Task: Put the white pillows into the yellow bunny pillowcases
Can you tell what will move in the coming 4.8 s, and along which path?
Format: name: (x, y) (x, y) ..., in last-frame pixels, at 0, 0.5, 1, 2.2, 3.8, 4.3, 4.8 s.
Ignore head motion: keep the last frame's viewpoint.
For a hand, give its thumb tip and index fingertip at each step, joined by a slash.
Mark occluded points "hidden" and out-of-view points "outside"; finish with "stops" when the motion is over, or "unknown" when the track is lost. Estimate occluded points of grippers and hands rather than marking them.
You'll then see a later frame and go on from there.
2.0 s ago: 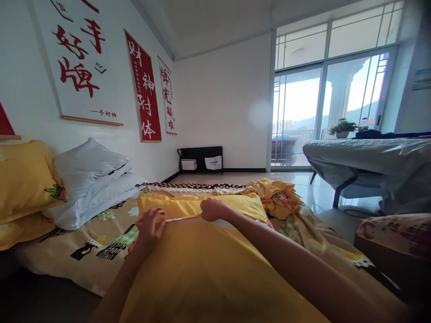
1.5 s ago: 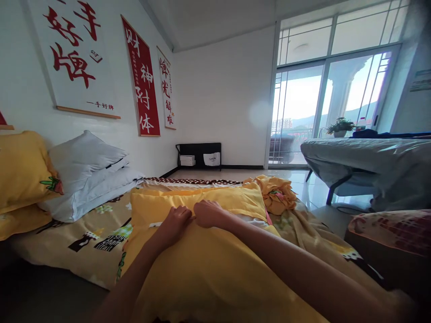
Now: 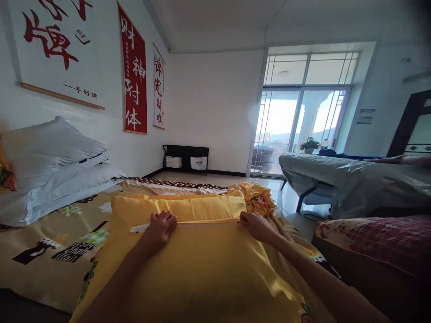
pillow in yellow bunny pillowcase: (183, 263) (185, 257) (176, 251) (170, 256) hidden hidden (204, 246)
left hand: (176, 223)/(176, 228) (177, 225)/(177, 230) (235, 236)/(238, 228) (241, 244)/(241, 245) unknown
right hand: (243, 220)/(242, 225) (251, 230)/(250, 236) (252, 238)/(251, 246) (255, 240)/(254, 244) unknown

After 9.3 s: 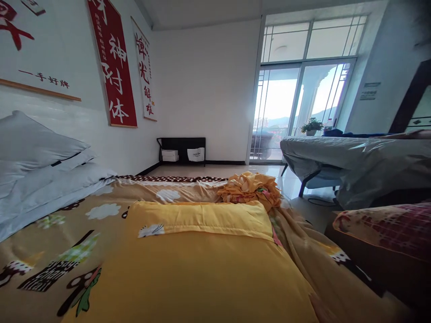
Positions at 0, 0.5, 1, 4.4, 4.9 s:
pillow in yellow bunny pillowcase: (199, 269) (199, 269) (199, 269) (203, 230) (189, 232)

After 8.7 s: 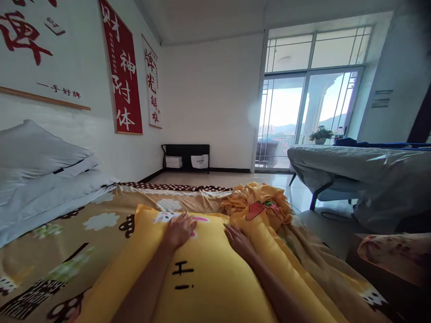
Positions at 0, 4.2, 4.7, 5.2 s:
pillow in yellow bunny pillowcase: (209, 274) hidden hidden (209, 261)

